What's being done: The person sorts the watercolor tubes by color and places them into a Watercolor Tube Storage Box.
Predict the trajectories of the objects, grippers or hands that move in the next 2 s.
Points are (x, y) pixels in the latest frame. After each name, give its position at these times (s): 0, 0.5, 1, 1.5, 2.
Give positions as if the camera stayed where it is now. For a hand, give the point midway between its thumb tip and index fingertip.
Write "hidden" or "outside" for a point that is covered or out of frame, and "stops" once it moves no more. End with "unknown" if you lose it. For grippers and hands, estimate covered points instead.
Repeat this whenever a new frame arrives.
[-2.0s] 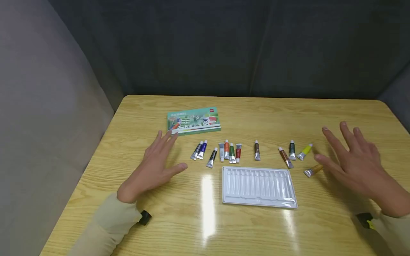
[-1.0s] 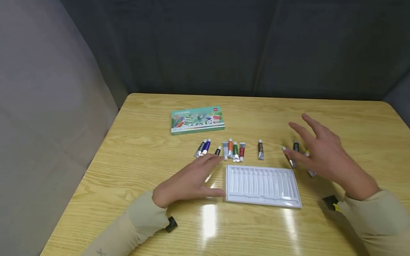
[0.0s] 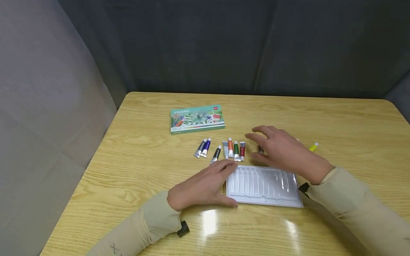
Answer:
right hand: (254, 146) (234, 152) (231, 158) (227, 157) (228, 149)

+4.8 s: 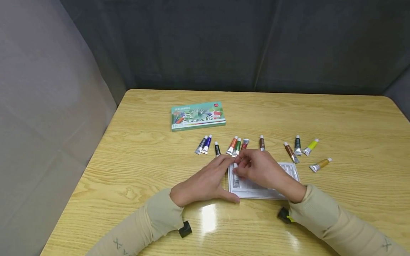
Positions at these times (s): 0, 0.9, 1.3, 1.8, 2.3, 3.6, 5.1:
right hand: (241, 167) (241, 167) (240, 168) (241, 168) (242, 169) (245, 165) (248, 161)

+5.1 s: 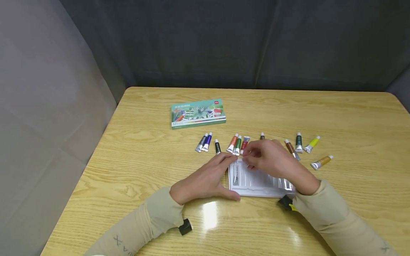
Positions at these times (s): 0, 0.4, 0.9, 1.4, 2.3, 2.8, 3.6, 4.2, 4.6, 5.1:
right hand: (248, 159) (250, 157) (256, 143) (282, 126) (314, 139) (314, 144) (312, 148) (313, 144) (313, 143) (309, 141)

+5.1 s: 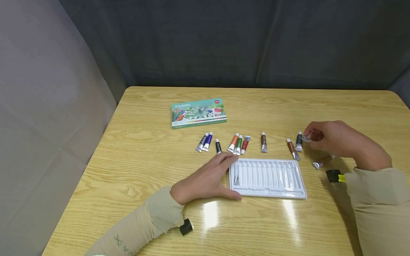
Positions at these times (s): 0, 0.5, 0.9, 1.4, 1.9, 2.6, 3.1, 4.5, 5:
lemon yellow watercolor tube: (310, 142) (304, 145) (293, 144) (285, 148) (275, 147) (269, 153) (265, 155) hidden (248, 163)
right hand: (310, 141) (300, 142) (290, 141) (282, 145) (275, 146) (266, 152) (262, 157) (254, 159) (250, 168)

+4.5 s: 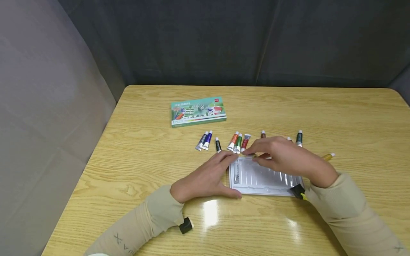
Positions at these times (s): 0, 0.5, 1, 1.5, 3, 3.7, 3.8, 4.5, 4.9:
lemon yellow watercolor tube: hidden (248, 162) (247, 165) (245, 166) (242, 170) (241, 173) stops
right hand: (254, 158) (250, 167) (248, 169) stops

